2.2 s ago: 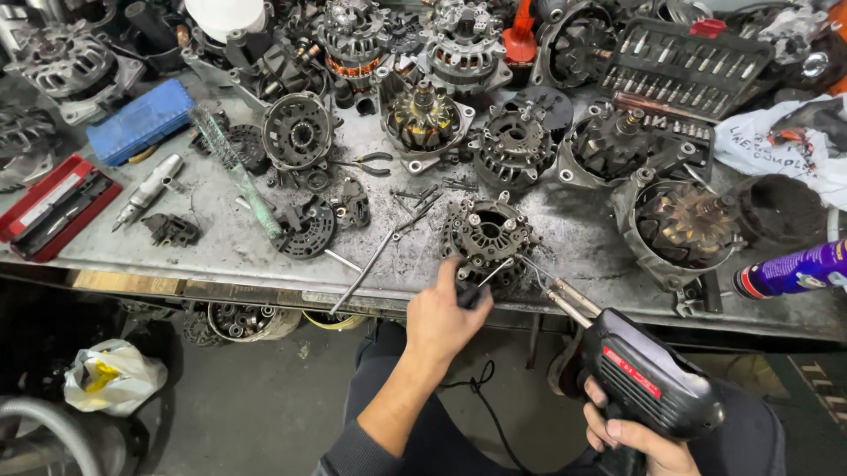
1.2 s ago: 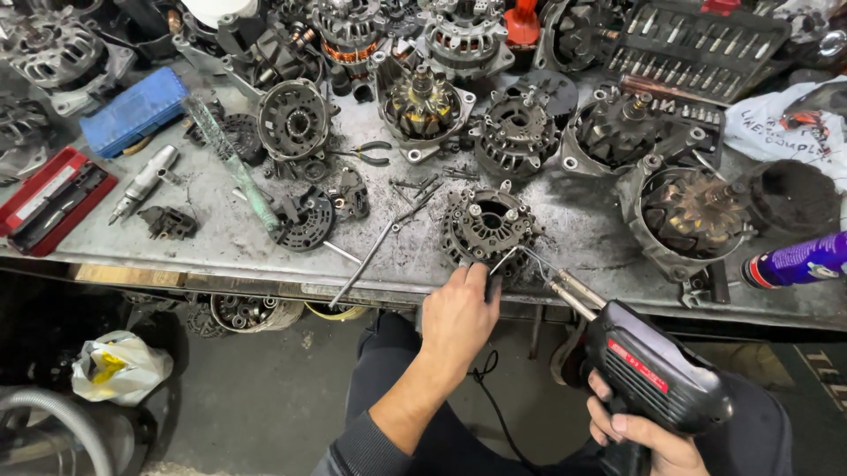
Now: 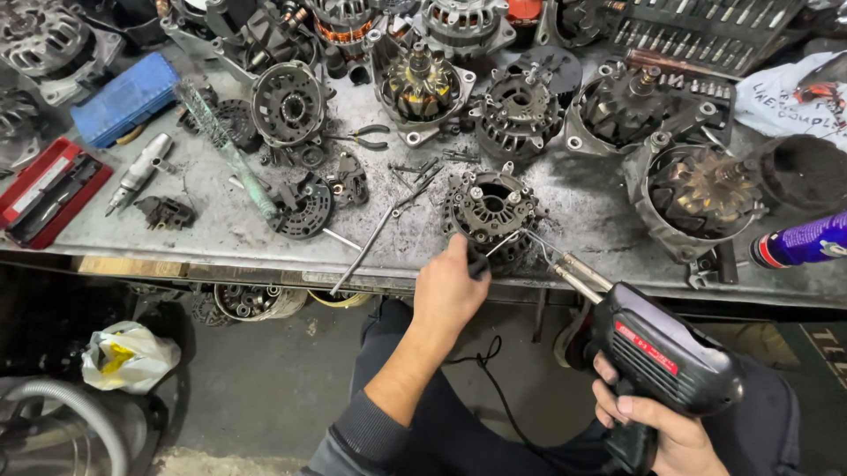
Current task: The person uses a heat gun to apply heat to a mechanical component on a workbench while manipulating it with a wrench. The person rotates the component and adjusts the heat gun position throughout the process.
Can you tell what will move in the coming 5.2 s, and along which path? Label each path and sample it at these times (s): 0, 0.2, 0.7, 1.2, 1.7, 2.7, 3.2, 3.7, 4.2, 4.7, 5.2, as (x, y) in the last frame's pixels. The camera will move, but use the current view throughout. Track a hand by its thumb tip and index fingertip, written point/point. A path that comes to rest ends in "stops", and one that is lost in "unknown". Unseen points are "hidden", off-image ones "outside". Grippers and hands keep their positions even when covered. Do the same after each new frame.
black-handled screwdriver: (484, 258) (480, 254) (487, 253) (488, 256) (491, 261) (480, 241) (478, 238) (480, 238) (487, 255) stops
left hand: (483, 272)/(466, 255) (475, 268)/(454, 237) (473, 271)/(464, 257) (498, 264)/(477, 270) (501, 274)/(493, 287) (491, 267)/(459, 215) (445, 245)/(446, 184) (452, 254)/(447, 178) (497, 263)/(442, 202) (496, 260)/(464, 222) (492, 262)/(464, 225)

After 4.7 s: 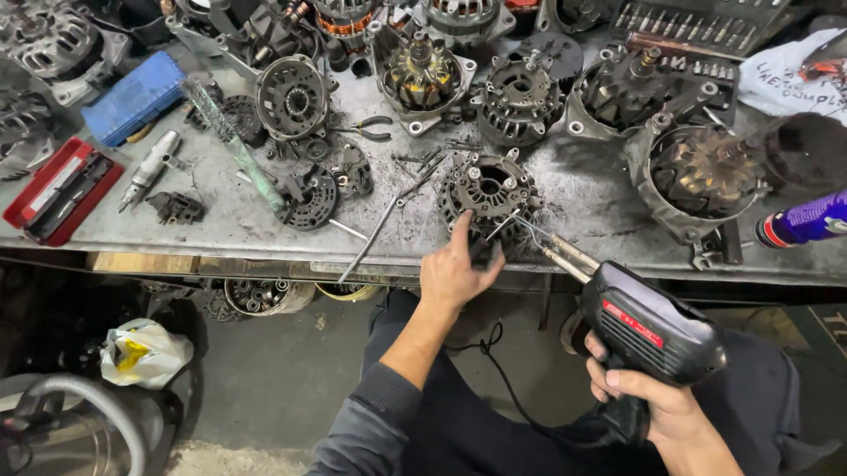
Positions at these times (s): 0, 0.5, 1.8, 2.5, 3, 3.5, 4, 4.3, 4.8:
black soldering gun with red label: (643, 325) (641, 325) (646, 325) (656, 321) (645, 336) (647, 329) (656, 326) (654, 323) (664, 327)
black-handled screwdriver: (486, 239) (485, 239) (499, 241) (507, 209) (506, 223) (501, 218) (508, 216) (500, 221) (513, 232)
left hand: (496, 244)/(463, 206) (492, 246)/(464, 209) (496, 257)/(478, 211) (478, 205)/(538, 143) (471, 216)/(512, 157) (467, 215)/(501, 159) (477, 219)/(491, 167) (484, 240)/(476, 179) (502, 254)/(502, 216)
right hand: (614, 383)/(602, 314) (614, 383)/(604, 317) (616, 384)/(606, 317) (628, 383)/(612, 327) (615, 397)/(608, 330) (616, 394)/(614, 319) (621, 385)/(623, 311) (621, 382)/(620, 311) (631, 387)/(624, 319)

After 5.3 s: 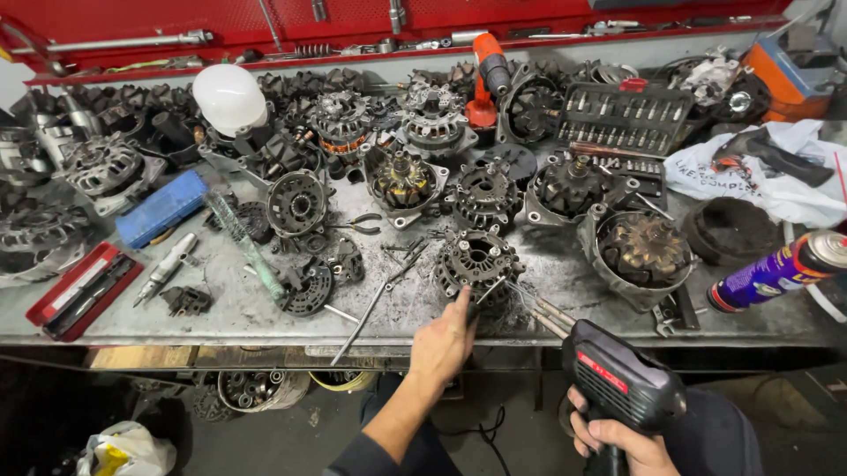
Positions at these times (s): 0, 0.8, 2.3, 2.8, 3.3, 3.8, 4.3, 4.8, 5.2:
black soldering gun with red label: (615, 377) (605, 365) (611, 356) (613, 355) (609, 353) (607, 356) (603, 358) (626, 368) (623, 368)
black-handled screwdriver: (478, 303) (449, 307) hidden hidden (492, 271) (454, 250) (449, 307) (464, 308) (469, 303)
left hand: (472, 322)/(461, 284) (450, 325)/(434, 303) (504, 252)/(499, 255) (510, 260)/(502, 264) (483, 259)/(480, 242) (451, 260)/(433, 266) (447, 318)/(441, 306) (464, 323)/(456, 304) (472, 316)/(462, 300)
right hand: (596, 436)/(587, 364) (589, 424)/(575, 359) (598, 405)/(574, 371) (598, 401)/(576, 374) (597, 401)/(573, 358) (597, 407)/(574, 351) (596, 411)/(571, 356) (614, 421)/(585, 358) (614, 424)/(583, 360)

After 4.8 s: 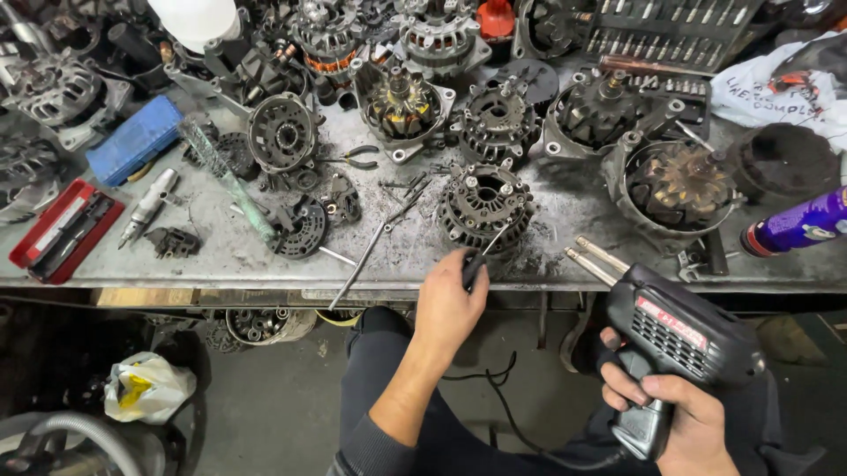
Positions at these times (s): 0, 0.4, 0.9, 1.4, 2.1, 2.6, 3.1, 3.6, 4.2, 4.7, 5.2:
black soldering gun with red label: (672, 333) (668, 333) (669, 337) (669, 335) (668, 330) (667, 332) (661, 330) (655, 333) (657, 330) (652, 330) (669, 338)
black-handled screwdriver: (480, 257) (487, 251) (502, 255) (507, 261) (511, 259) (501, 258) (492, 258) (492, 252) (485, 257) (424, 239) (460, 251)
left hand: (481, 273)/(471, 252) (490, 266)/(478, 248) (499, 268)/(499, 257) (504, 269)/(506, 261) (504, 263)/(508, 264) (499, 266)/(499, 263) (496, 268)/(484, 256) (497, 268)/(486, 252) (490, 268)/(482, 257) (450, 256)/(439, 253) (479, 268)/(469, 263)

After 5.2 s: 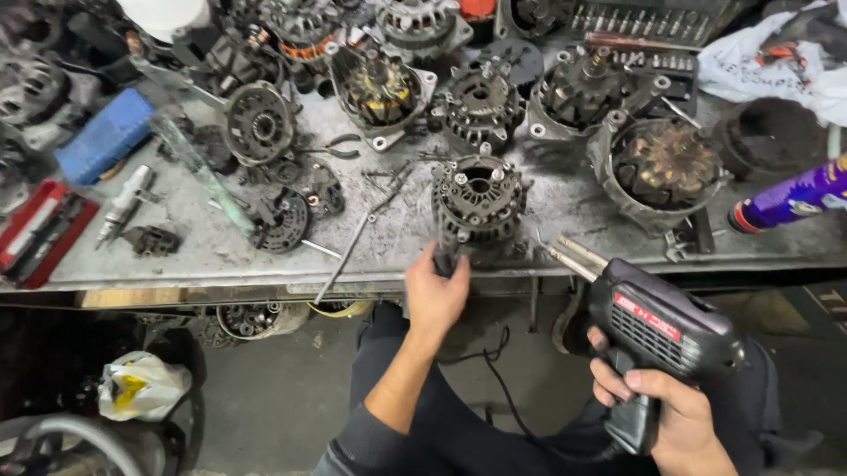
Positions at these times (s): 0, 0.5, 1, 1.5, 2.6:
black soldering gun with red label: (652, 324) (690, 328) (678, 325) (657, 324) (629, 314)
black-handled screwdriver: (442, 243) (444, 244) (446, 246) (448, 247) (464, 272)
alternator housing with rectifier plate: (479, 197) (497, 206) (494, 203) (475, 201) (475, 201)
left hand: (462, 259)/(452, 255) (510, 257)/(449, 206) (515, 251)/(440, 201) (475, 259)/(443, 252) (474, 286)/(456, 289)
right hand: (635, 386)/(614, 310) (667, 378)/(639, 311) (660, 377)/(629, 315) (635, 377)/(613, 320) (606, 363)/(593, 302)

